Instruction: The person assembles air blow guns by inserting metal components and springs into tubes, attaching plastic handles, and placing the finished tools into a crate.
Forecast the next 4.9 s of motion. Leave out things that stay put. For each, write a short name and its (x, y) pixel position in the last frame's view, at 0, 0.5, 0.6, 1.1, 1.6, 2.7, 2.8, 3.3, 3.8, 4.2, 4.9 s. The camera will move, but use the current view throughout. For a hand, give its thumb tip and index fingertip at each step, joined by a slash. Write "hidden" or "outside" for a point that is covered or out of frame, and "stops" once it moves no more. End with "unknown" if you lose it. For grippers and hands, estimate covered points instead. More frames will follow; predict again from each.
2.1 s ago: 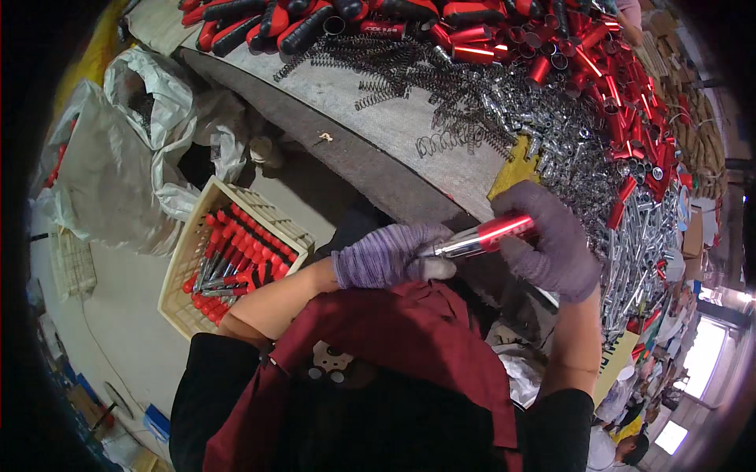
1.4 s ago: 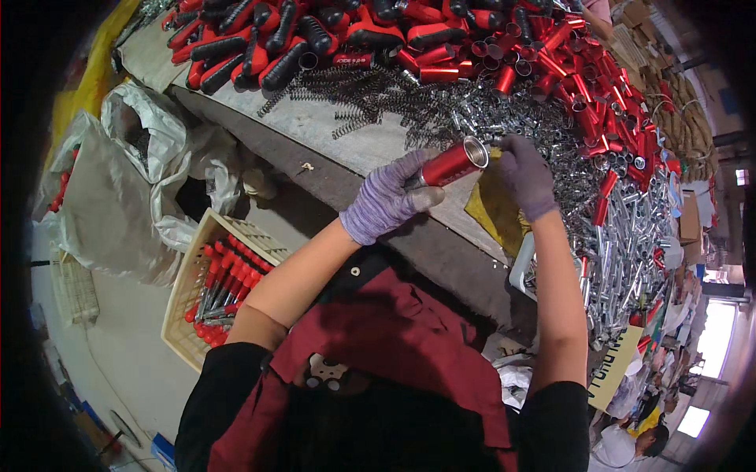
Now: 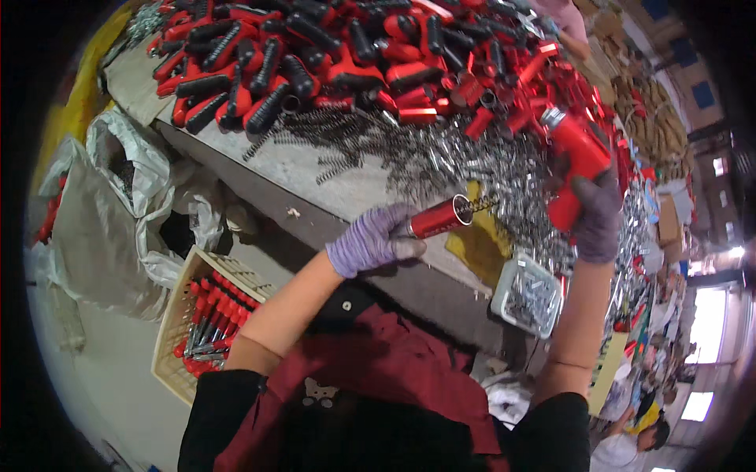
chrome gun barrel assembly: (403, 229) (455, 285) (456, 295) (457, 306) (450, 311) (479, 306) (475, 305) (470, 318) (481, 299) (479, 286) (460, 311)
red metal sleeve: (439, 218) (489, 292) (488, 303) (488, 312) (487, 325) (508, 318) (505, 316) (502, 330) (515, 305) (514, 296) (496, 327)
red and black pistol handle: (576, 159) (554, 319) (551, 330) (556, 331) (541, 344) (569, 310) (569, 305) (576, 315) (571, 335) (572, 312) (546, 354)
left hand: (422, 248)/(419, 220) (467, 316)/(467, 279) (466, 325)/(466, 289) (461, 326)/(470, 293) (452, 321)/(452, 299) (471, 315)/(478, 293) (468, 312)/(474, 291) (466, 343)/(470, 316) (483, 329)/(490, 297) (486, 309)/(490, 276) (460, 329)/(462, 306)
right hand: (583, 177)/(586, 131) (553, 337)/(557, 308) (547, 345)/(552, 318) (542, 347)/(548, 317) (530, 358)/(536, 331) (524, 338)/(536, 323) (520, 336)/(531, 323) (526, 348)/(535, 340) (558, 365)/(562, 313) (558, 329)/(572, 300) (536, 370)/(547, 338)

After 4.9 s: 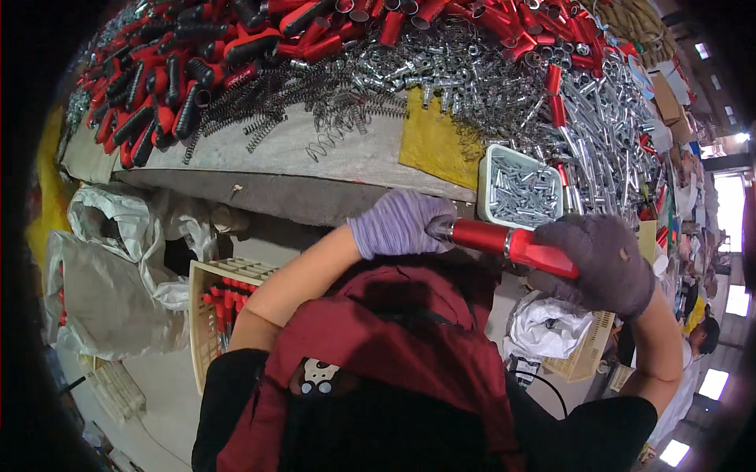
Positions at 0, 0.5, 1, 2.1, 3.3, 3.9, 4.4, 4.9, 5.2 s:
chrome gun barrel assembly: (441, 229) (446, 243) (425, 218) (410, 217) (215, 208) (409, 219) (456, 229) (444, 244) (436, 252)
red metal sleeve: (480, 236) (482, 251) (481, 242) (466, 241) (282, 250) hidden hidden hidden hidden
red and black pistol handle: (547, 256) (542, 270) (530, 281) (514, 276) (342, 289) hidden hidden hidden hidden
small metal insert: hidden hidden hidden hidden hidden hidden (497, 218) (459, 231) (443, 244)
left hand: (446, 250)/(443, 223) (447, 263)/(438, 236) (439, 242)/(445, 218) (432, 235)/(445, 211) (195, 183)/(202, 196) (424, 243)/(426, 220) (467, 258)/(468, 232) (459, 272)/(455, 240) (451, 275)/(446, 251)
right hand: (539, 281)/(542, 235) (525, 292)/(537, 253) (553, 277)/(527, 267) (514, 282)/(505, 272) (345, 301)/(339, 269) (433, 97)/(437, 92) (512, 213)/(502, 200) (580, 160)/(577, 141) (634, 162)/(635, 157)

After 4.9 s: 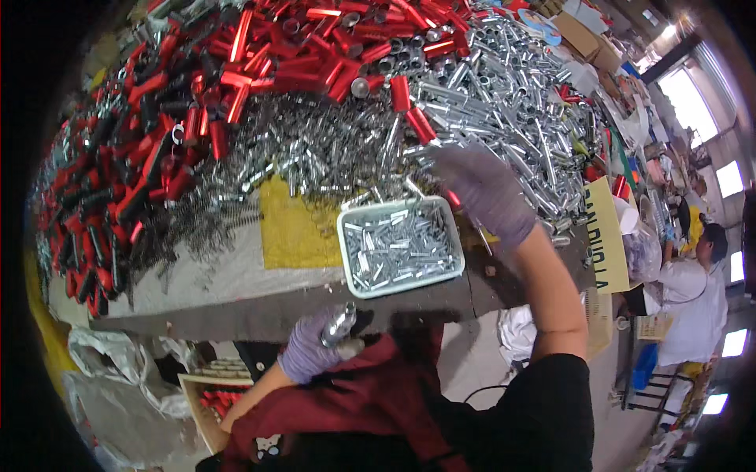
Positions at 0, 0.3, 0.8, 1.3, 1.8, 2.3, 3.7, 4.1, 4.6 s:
chrome gun barrel assembly: (338, 326) (333, 335) (347, 316) (358, 314) (359, 318) (364, 323) (302, 365) hidden hidden
small metal insert: (350, 308) (339, 325) hidden hidden hidden hidden hidden hidden hidden
chrome nozzle cap: hidden hidden (486, 146) (345, 328) (349, 318) (378, 316) (282, 367) hidden hidden
left hand: (361, 347)/(350, 317) (356, 351)/(345, 330) (365, 337)/(358, 301) (371, 334)/(363, 313) (373, 342)/(371, 316) (374, 345)/(372, 320) (334, 373)/(327, 359) (365, 359)/(367, 357) (378, 367)/(384, 357)
right hand: (446, 180)/(434, 160) (553, 126)/(553, 119) (496, 146)/(489, 132) (357, 335)/(341, 316) (362, 317)/(354, 289) (383, 323)/(374, 295) (355, 395)/(343, 350) (394, 401)/(386, 372) (382, 388)/(380, 368)

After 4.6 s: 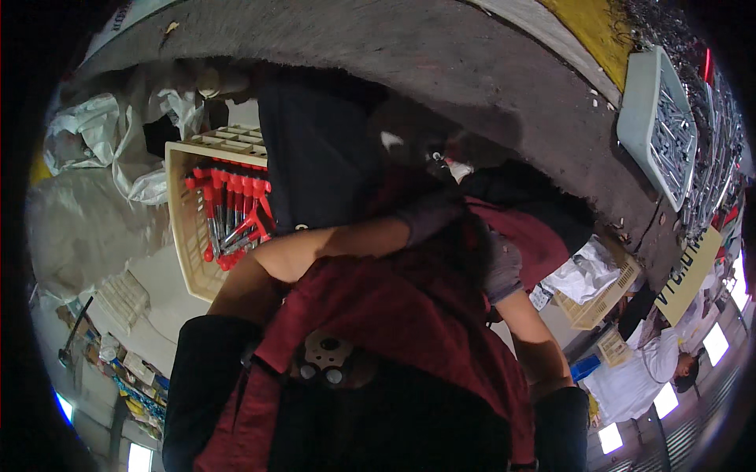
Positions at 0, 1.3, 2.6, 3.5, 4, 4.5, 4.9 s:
chrome gun barrel assembly: hidden hidden hidden hidden (473, 157) (261, 200) (222, 217)
red metal sleeve: hidden hidden hidden hidden (518, 219) (326, 245) (250, 208)
red and black pistol handle: hidden hidden hidden hidden (542, 290) (389, 312) (297, 218)
chrome nozzle cap: hidden hidden hidden hidden (431, 112) (214, 177) (206, 225)
left hand: (462, 213)/(472, 204) (506, 238)/(509, 224) (487, 226)/(492, 214) (470, 181)/(484, 163) (418, 87)/(420, 82) (173, 180)/(187, 159) (220, 203)/(229, 197)
right hand: (460, 244)/(471, 218) (447, 203)/(446, 195) (424, 185)/(425, 177) (451, 180)/(454, 167) (565, 242)/(533, 244) (430, 240)/(408, 258) (356, 231)/(361, 195)

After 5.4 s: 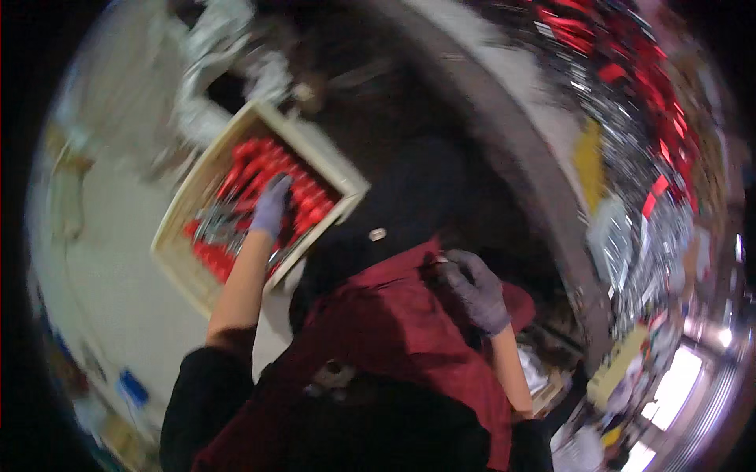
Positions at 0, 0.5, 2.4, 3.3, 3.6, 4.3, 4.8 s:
slim silver inner tube: hidden hidden (676, 233) (616, 223) (602, 225) (564, 225) (563, 195)
left hand: (289, 177)/(292, 174) (520, 191)/(533, 178) (590, 226)/(602, 204) (619, 191)/(614, 196) (609, 211)/(596, 199) (554, 247)/(565, 240) (548, 215)/(540, 218)
right hand: (460, 271)/(457, 256) (618, 194)/(617, 189) (665, 232)/(669, 224) (622, 239)/(631, 229) (612, 248)/(621, 233) (586, 213)/(578, 213) (594, 192)/(605, 189)

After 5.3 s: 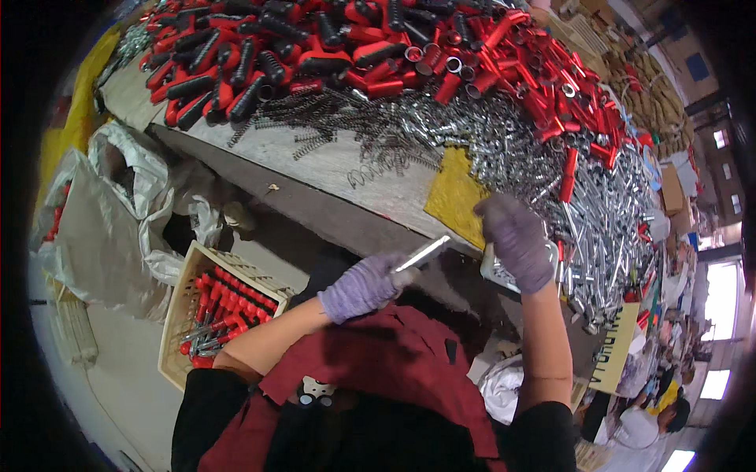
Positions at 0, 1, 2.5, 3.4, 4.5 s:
slim silver inner tube: (423, 253) (386, 195) (436, 215) hidden hidden
wide wire coil spring: (478, 209) (398, 188) (449, 206) hidden hidden
chrome outer tube: hidden hidden (527, 177) (469, 316) (450, 274)
left hand: (417, 271)/(413, 273) (377, 213)/(373, 193) (419, 235)/(415, 226) (465, 308)/(465, 310) (443, 294)/(446, 288)
right hand: (480, 218)/(482, 213) (430, 26)/(428, 24) (573, 150)/(567, 137) (510, 271)/(495, 269) (504, 236)/(509, 226)

